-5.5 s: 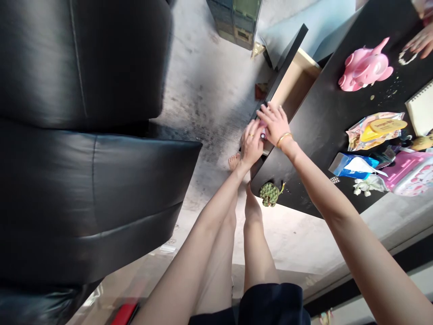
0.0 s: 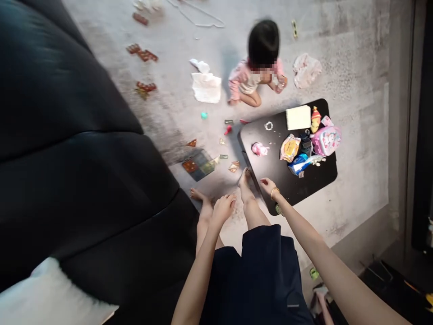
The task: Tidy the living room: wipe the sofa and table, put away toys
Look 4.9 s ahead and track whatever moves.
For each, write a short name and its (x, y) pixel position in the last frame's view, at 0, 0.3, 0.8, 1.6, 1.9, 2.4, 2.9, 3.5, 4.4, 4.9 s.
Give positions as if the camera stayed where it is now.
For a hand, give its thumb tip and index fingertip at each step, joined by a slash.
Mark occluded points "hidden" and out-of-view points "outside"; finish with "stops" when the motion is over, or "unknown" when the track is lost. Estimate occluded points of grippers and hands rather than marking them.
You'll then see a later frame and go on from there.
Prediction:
yellow wet wipes pack: (290, 147) (290, 147) (292, 148) (286, 175) (282, 176) (281, 177) (269, 174) (275, 184) (279, 184) (279, 184)
white wet wipe: hidden hidden hidden hidden (301, 174) (306, 173) (340, 182) (328, 179) (311, 175) (115, 253)
left hand: (238, 198)/(242, 196) (269, 176)/(270, 176) (283, 171)/(282, 169) (306, 171)/(302, 176) (309, 168)/(302, 171) (312, 167)/(305, 168) (298, 168)/(293, 169) (303, 165)/(299, 168) (306, 179)/(305, 181) (103, 268)/(116, 260)
right hand: (262, 184)/(260, 182) (291, 169)/(290, 166) (289, 151)/(288, 152) (308, 181)/(303, 179) (304, 178)/(301, 176) (311, 179)/(307, 181) (358, 186)/(353, 184) (310, 188)/(311, 178) (311, 178)/(311, 167) (98, 248)/(108, 247)

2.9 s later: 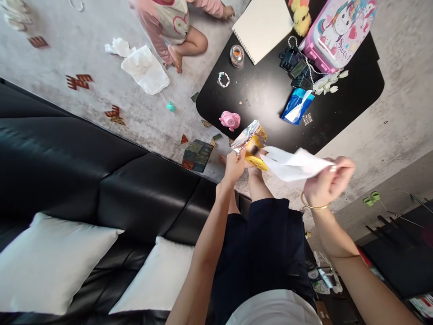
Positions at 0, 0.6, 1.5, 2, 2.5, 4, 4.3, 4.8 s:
yellow wet wipes pack: (250, 144) (265, 151) (274, 143) stops
white wet wipe: (296, 164) (278, 162) (255, 160) (114, 276) (32, 263) outside (56, 219) (48, 217)
left hand: (247, 145)/(247, 146) (247, 141)/(257, 139) (247, 170)/(253, 168) (122, 277)/(131, 268) (125, 259)/(123, 255) (82, 220)/(78, 219) (83, 221)/(79, 220) (81, 228)/(74, 227)
right hand: (333, 166)/(326, 162) (270, 171)/(275, 151) (253, 167)/(258, 141) (92, 283)/(111, 272) (35, 266)/(35, 258) outside (68, 223)/(64, 220) (40, 225)/(62, 210)

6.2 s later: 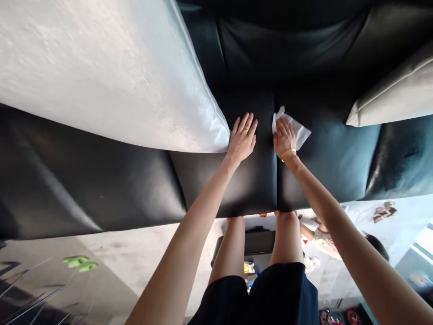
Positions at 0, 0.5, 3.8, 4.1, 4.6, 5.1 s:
white wet wipe: (291, 130) (293, 150) (286, 256) (284, 208) (330, 200) (357, 218)
left hand: (254, 136)/(259, 119) (261, 155)/(264, 140) (275, 219)/(280, 211) (271, 220)/(277, 215) (293, 210)/(297, 207) (304, 203)/(308, 199)
right hand: (274, 134)/(273, 122) (306, 146)/(293, 149) (285, 243)/(283, 241) (280, 211)/(279, 207) (325, 204)/(324, 197) (352, 216)/(348, 212)

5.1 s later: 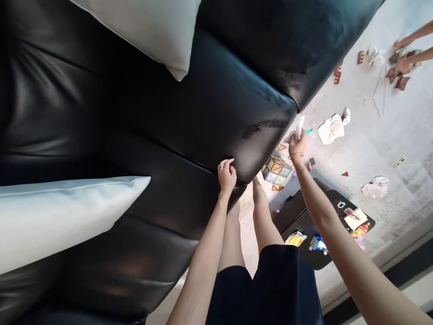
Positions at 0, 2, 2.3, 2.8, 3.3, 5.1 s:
white wet wipe: (298, 128) (91, 129) (165, 190) (133, 156) (84, 106) (149, 268)
left hand: (231, 167)/(234, 160) (193, 189)/(169, 198) (192, 190)/(168, 198) (193, 193)/(166, 200) (194, 188)/(171, 197) (182, 284)/(177, 280)
right hand: (290, 132)/(289, 130) (104, 138)/(91, 129) (180, 190)/(173, 193) unknown

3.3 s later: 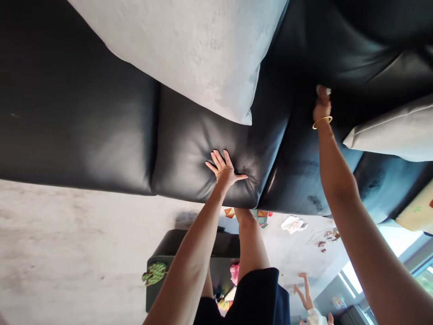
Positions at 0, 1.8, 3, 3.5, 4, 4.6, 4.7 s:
white wet wipe: (323, 91) (92, 171) outside outside outside outside outside
left hand: (246, 175)/(222, 152) (74, 234)/(77, 221) (61, 168)/(49, 178) (54, 166)/(53, 177) (57, 166)/(65, 177) (69, 166)/(62, 177) (69, 166)/(63, 177)
right hand: (306, 97)/(301, 93) (88, 172)/(102, 168) outside outside outside outside outside

